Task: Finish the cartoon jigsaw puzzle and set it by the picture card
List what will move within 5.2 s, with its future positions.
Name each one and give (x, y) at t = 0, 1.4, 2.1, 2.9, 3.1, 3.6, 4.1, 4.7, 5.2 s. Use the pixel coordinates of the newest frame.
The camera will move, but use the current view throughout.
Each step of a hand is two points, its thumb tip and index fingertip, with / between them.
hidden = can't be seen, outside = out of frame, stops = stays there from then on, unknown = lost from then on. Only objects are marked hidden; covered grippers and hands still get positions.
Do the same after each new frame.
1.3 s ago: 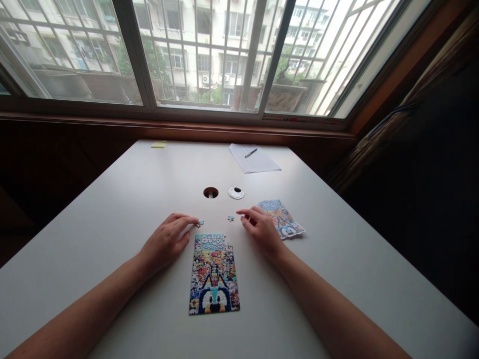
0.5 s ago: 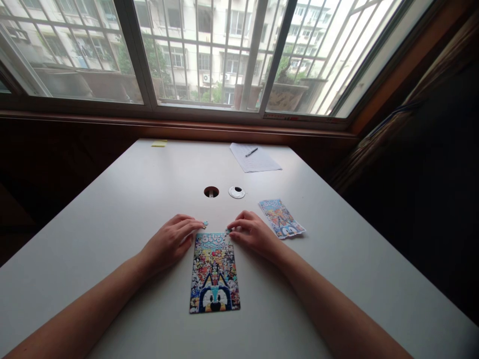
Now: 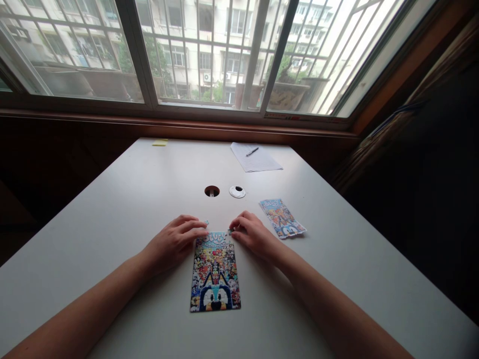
small blue jigsaw piece: (207, 222) (207, 222) (207, 222) (201, 221) (199, 221) (197, 223) (192, 224) (192, 224) (206, 234)
left hand: (194, 239)/(210, 235) (196, 242)/(210, 239) (194, 238)/(207, 233) (194, 231)/(202, 224) (193, 230)/(203, 219) (193, 228)/(200, 220) (191, 227)/(195, 224) (192, 225)/(193, 221) (202, 232)/(202, 232)
right hand: (234, 233)/(231, 230) (230, 230)/(227, 231) (234, 223)/(230, 225) (234, 225)/(230, 226) (235, 224)/(230, 225) (235, 224)/(230, 225) (235, 224)/(230, 225) (236, 224)/(230, 224) (216, 244)/(214, 240)

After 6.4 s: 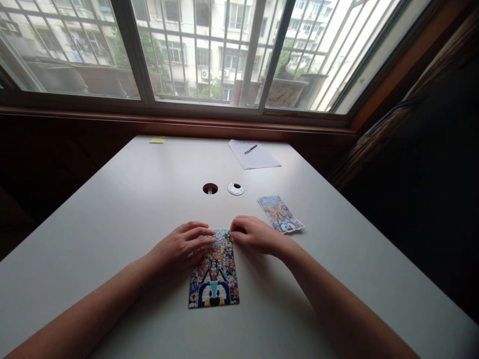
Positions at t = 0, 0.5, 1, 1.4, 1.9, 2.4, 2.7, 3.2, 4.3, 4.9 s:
cartoon jigsaw puzzle: (213, 267) (213, 267) (213, 267) (213, 267) (213, 267) (213, 267) (213, 267) (213, 267) (208, 255) (207, 251)
left hand: (205, 250)/(217, 242) (204, 251)/(218, 244) (204, 251)/(218, 244) (204, 251)/(217, 244) (204, 251)/(218, 244) (204, 251)/(218, 245) (204, 251)/(217, 244) (205, 251)/(217, 245) (189, 226)/(196, 215) (188, 224)/(192, 217)
right hand: (233, 235)/(235, 238) (233, 230)/(234, 232) (232, 231)/(232, 231) (230, 240)/(229, 237) (228, 240)/(227, 238) (233, 227)/(232, 228) (227, 237)/(228, 229) (230, 231)/(229, 227) (229, 267)/(218, 221) (226, 268)/(218, 222)

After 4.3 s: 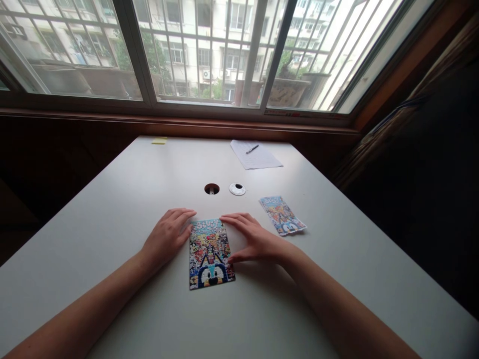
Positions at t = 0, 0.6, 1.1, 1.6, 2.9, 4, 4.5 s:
left hand: (191, 225)/(197, 214) (190, 223)/(194, 216) (198, 234)/(205, 220) (199, 239)/(212, 230) stops
right hand: (230, 265)/(219, 220) (227, 266)/(219, 221) (229, 245)/(223, 221) (229, 243)/(221, 227) (230, 234)/(222, 221) (226, 223)/(223, 212) (236, 220)/(231, 216)

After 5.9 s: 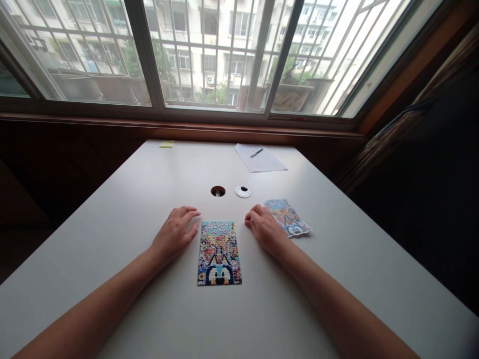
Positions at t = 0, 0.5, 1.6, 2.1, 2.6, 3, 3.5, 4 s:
right hand: (248, 220)/(246, 224) (248, 220)/(247, 223) (248, 221)/(249, 224) (249, 221)/(248, 225) (250, 220)/(250, 223) (250, 221)/(251, 224) (251, 225)/(251, 228) (264, 282)/(264, 270)

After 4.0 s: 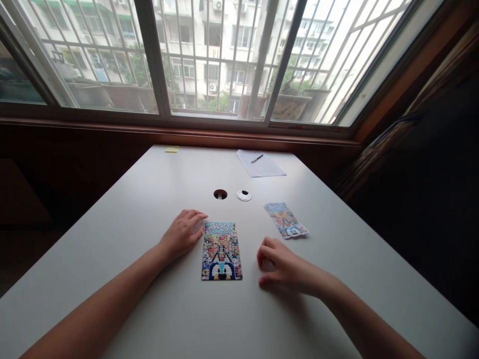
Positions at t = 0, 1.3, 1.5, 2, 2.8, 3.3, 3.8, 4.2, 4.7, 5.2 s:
cartoon jigsaw puzzle: (221, 250) (221, 250) (221, 250) (222, 251) (224, 253) (223, 252) (248, 232) (275, 224) (293, 226) (296, 227)
cartoon picture card: (286, 220) (286, 220) (286, 220) (286, 220) (286, 220) (286, 220) (286, 220) (300, 214) (317, 217) (321, 219)
left hand: (203, 227)/(209, 218) (204, 228)/(210, 223) (204, 228)/(209, 223) (205, 228)/(209, 224) (215, 251)/(219, 229) (215, 248)/(219, 227) (210, 236)/(218, 223) stops
right hand: (263, 281)/(263, 270) (272, 318)/(266, 301) (255, 300)/(243, 274) (234, 288)/(224, 259) (238, 260)/(234, 230) (235, 270)/(226, 249) (262, 247)/(249, 233) (290, 235)/(277, 222) (310, 235)/(296, 224) (300, 241)/(287, 228)

